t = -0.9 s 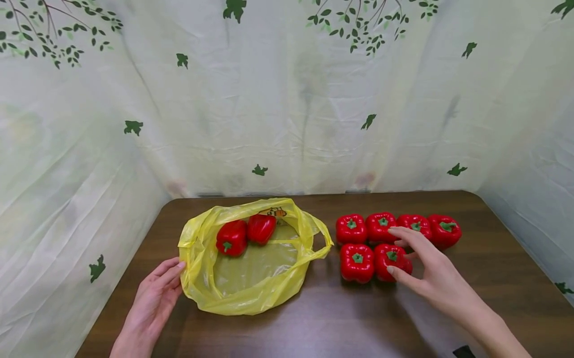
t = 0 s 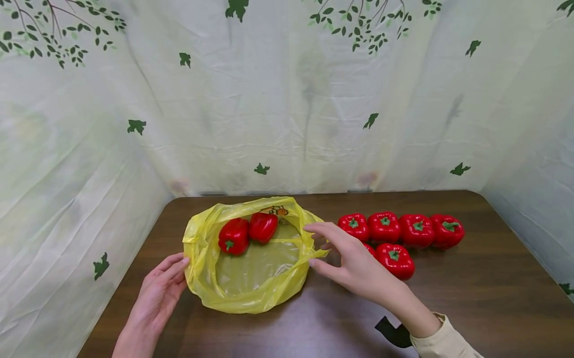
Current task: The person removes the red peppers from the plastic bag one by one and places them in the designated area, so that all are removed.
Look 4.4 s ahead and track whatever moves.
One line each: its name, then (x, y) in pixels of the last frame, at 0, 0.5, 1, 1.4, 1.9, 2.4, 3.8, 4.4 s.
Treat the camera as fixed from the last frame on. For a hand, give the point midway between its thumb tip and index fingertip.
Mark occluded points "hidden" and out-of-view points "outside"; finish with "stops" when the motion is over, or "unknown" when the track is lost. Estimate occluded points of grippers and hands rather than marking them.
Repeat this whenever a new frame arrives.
red bell pepper: (263, 227) (263, 227) (263, 227) (261, 229) (260, 229) (258, 231) (261, 237) (264, 252)
right hand: (298, 247) (266, 235) (255, 230) (256, 228) (259, 230) (259, 236) (260, 256) (266, 261)

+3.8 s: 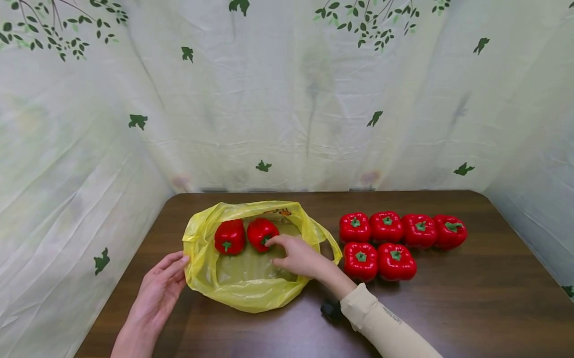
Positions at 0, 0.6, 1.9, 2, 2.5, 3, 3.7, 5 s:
red bell pepper: (262, 235) (265, 250) (264, 249) (266, 250) (283, 253) (315, 268) (375, 285) (442, 274)
right hand: (260, 254) (267, 259) (254, 247) (255, 247) (272, 252) (301, 265) (364, 281) (436, 271)

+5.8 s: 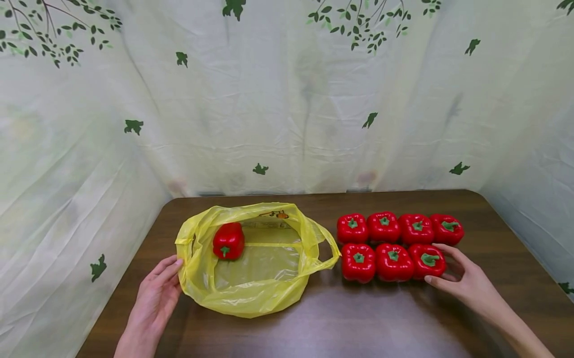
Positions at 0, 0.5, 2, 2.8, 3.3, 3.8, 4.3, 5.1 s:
right hand: (421, 258) (421, 259) (368, 262) (286, 270) (247, 256) (223, 258) (215, 259) (211, 260)

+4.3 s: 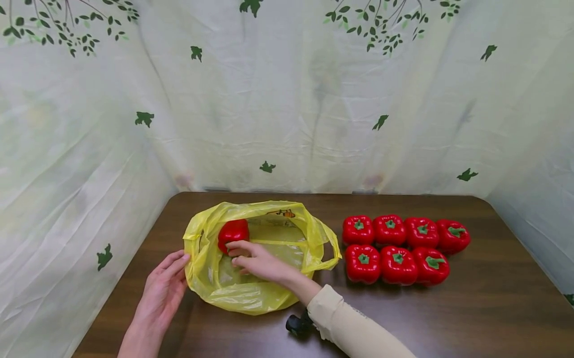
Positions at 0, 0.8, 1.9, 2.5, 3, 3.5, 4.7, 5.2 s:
red bell pepper: (233, 235) (234, 236) (240, 255) (238, 253) (247, 246) (254, 253) (316, 246) (357, 241)
right hand: (221, 254) (217, 255) (237, 256) (231, 253) (242, 245) (246, 251) (308, 242) (353, 239)

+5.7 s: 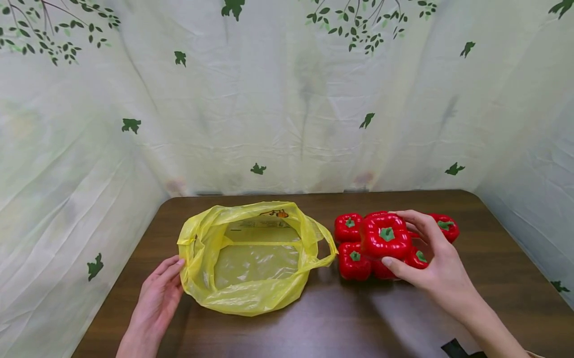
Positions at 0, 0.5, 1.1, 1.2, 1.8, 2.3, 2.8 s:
red bell pepper: (387, 237) (427, 239) (458, 243) (461, 245) (469, 260) (462, 260) (457, 257)
right hand: (382, 235) (425, 237) (454, 241) (457, 244) (465, 253) (458, 254) (455, 251)

